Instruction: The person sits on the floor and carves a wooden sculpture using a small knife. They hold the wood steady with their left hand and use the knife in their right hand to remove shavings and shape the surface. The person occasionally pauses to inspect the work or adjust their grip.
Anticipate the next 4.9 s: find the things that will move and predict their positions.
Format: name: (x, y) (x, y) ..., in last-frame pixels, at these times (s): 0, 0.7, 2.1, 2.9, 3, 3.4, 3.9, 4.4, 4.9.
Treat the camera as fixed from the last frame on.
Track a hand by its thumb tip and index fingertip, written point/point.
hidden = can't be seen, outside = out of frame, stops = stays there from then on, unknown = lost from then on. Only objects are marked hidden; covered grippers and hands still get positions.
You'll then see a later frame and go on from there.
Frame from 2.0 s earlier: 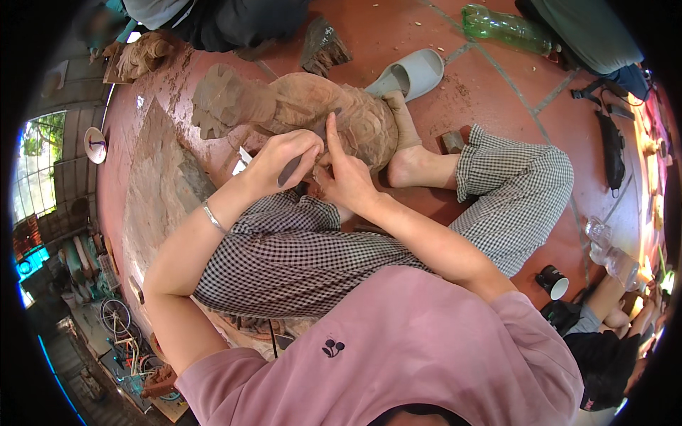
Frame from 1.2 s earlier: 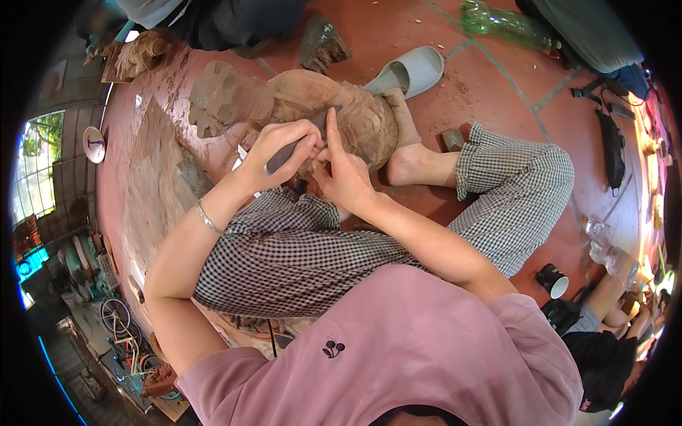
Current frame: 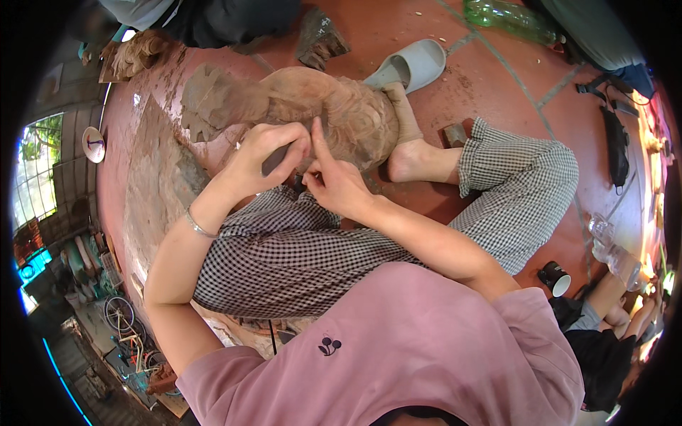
carved wooden statue: (304, 110) (304, 110) (304, 110) (296, 121) stops
flat dark carving knife: (286, 150) (289, 155) (310, 170) (428, 120) (428, 121) (409, 83) (371, 80) (356, 91) (342, 90)
left hand: (303, 142)/(303, 147) (302, 155)/(301, 155) (322, 169)/(317, 171) (222, 77)/(220, 65) (223, 78)/(221, 65) (227, 78)/(225, 64) stops
right hand: (312, 180)/(325, 119) (314, 184)/(323, 125) (327, 179)/(331, 135) (384, 127)/(390, 119) (385, 128)/(389, 120) (379, 111)/(381, 105) (372, 113)/(365, 104) (367, 108)/(353, 99) (366, 111)/(351, 103)

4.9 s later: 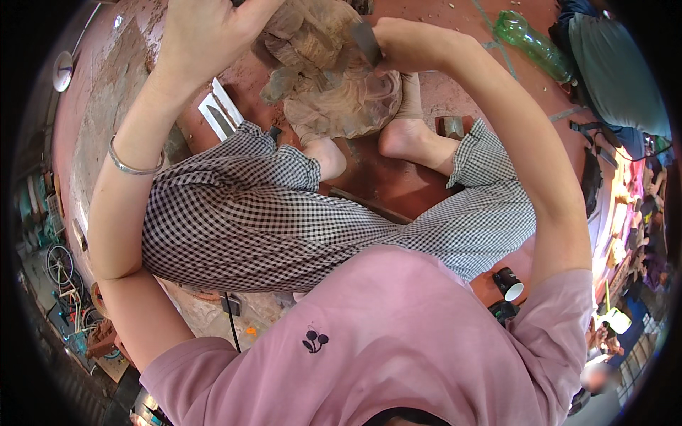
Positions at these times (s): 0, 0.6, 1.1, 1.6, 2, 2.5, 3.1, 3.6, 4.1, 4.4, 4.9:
flat dark carving knife: (368, 47) (365, 52) (440, 82) (441, 112) (441, 115) (417, 125) (468, 103) (442, 104) (456, 89) (451, 68) (450, 89)
right hand: (385, 76)/(372, 62) (386, 78)/(372, 63) (393, 85)/(394, 78) (400, 95)/(402, 88) (397, 98)/(400, 91) (396, 97)/(398, 95) (428, 79)/(425, 80) (396, 96)/(403, 90) (404, 85)/(409, 74) (401, 79)/(402, 73) (401, 89)/(404, 83)

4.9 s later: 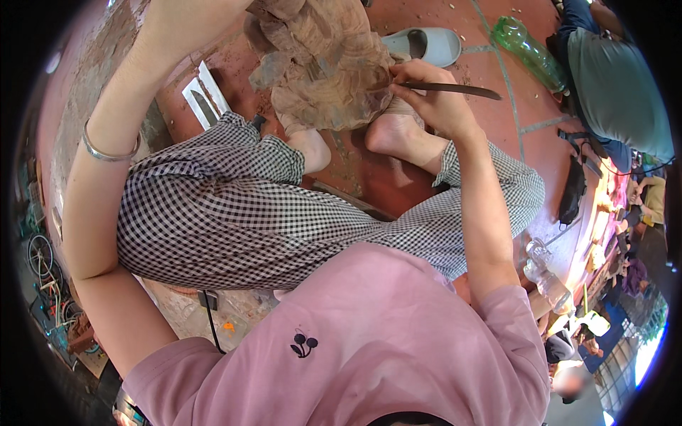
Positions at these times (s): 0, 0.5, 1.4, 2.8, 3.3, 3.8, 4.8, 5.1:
carved wooden statue: (319, 55) (321, 52) (327, 54) (322, 57) (321, 59) (319, 57) (340, 44) (343, 44)
flat dark carving knife: (444, 87) (446, 107) (458, 108) (410, 126) (425, 125) (440, 127) (456, 110) (445, 90)
right hand: (394, 84)/(397, 78) (402, 91)/(402, 90) (426, 83)/(427, 84) (380, 94)/(384, 92) (383, 93)/(389, 90) (396, 95)/(401, 92) (420, 84)/(418, 85) (394, 88)/(395, 88)

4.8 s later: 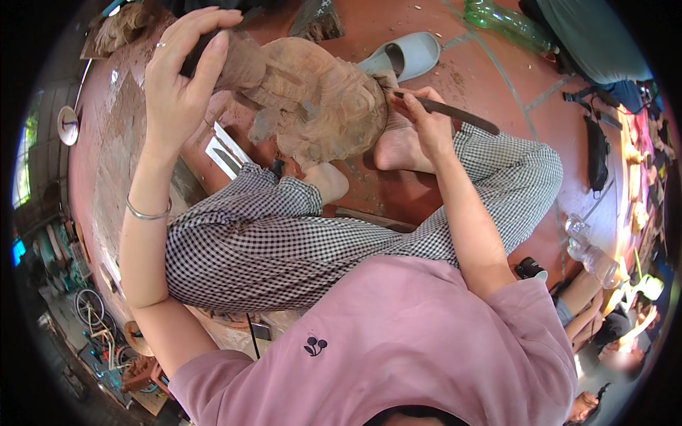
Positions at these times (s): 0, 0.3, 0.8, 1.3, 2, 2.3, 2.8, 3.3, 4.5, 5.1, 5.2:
flat dark carving knife: (445, 110) (426, 95) (363, 54) (343, 82) (333, 78) (332, 79) (338, 66) (406, 44) (444, 138) (423, 124) (431, 130)
left hand: (221, 38)/(229, 19) (215, 39)/(227, 20) (212, 41)/(222, 22) (225, 58)/(231, 42) (232, 52)/(236, 35) (232, 51)/(236, 34) unknown
right hand: (404, 96)/(403, 98) (378, 109)/(380, 108) (357, 91)/(356, 78) (357, 104)/(341, 91) (354, 98)/(349, 82) (359, 101)/(350, 84) (356, 94)/(349, 82) (371, 70)/(372, 67) (439, 147)/(449, 138) (401, 126)/(406, 130) (400, 122)/(399, 132)

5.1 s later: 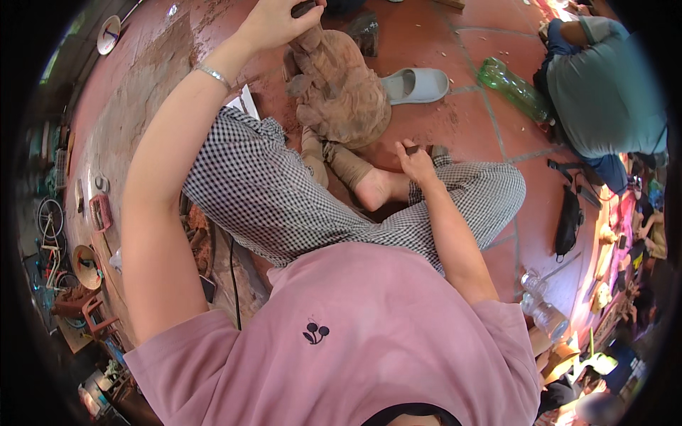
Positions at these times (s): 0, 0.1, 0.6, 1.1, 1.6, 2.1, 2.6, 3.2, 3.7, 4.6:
carved wooden statue: (335, 83) (331, 81) (319, 72) (317, 72) (318, 77) (316, 83) (306, 89) (306, 98) stops
flat dark carving knife: (415, 149) (419, 155) (428, 121) (416, 101) (403, 92) (392, 79) (414, 89) (408, 96) (398, 113) (401, 112)
left hand: (319, 12)/(317, 5) (315, 20)/(314, 11) (322, 30)/(322, 18) (326, 34)/(326, 18) (334, 42)/(332, 29) (339, 38)/(328, 33) (348, 44)/(330, 41) (348, 48)/(335, 44) stops
right hand: (395, 144)/(399, 151) (396, 139)/(392, 149) (388, 118)/(385, 113) (389, 118)/(391, 111) (386, 110)/(377, 102) (382, 103)/(377, 96) (381, 107)/(382, 101) (373, 114)/(374, 103) (369, 114)/(371, 105) (368, 116)/(370, 107)

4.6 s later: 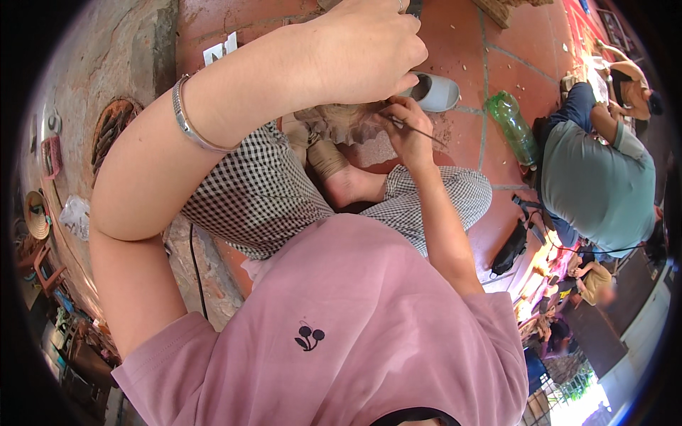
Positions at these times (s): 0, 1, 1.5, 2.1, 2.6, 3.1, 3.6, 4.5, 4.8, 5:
carved wooden statue: (341, 113) (373, 94) (375, 80) (373, 71) stops
flat dark carving knife: (411, 129) (430, 157) (432, 162) (434, 167) (427, 164) (423, 157) (418, 156) stops
left hand: (408, 80)/(393, 57) (422, 81)/(418, 54) (380, 29)/(404, 11) outside outside unknown
right hand: (376, 118)/(381, 110) (399, 134)/(402, 139) (408, 140)/(407, 142) (411, 147)/(409, 149) (403, 146)/(402, 149) (401, 141)/(395, 145) (395, 141)/(389, 146) stops

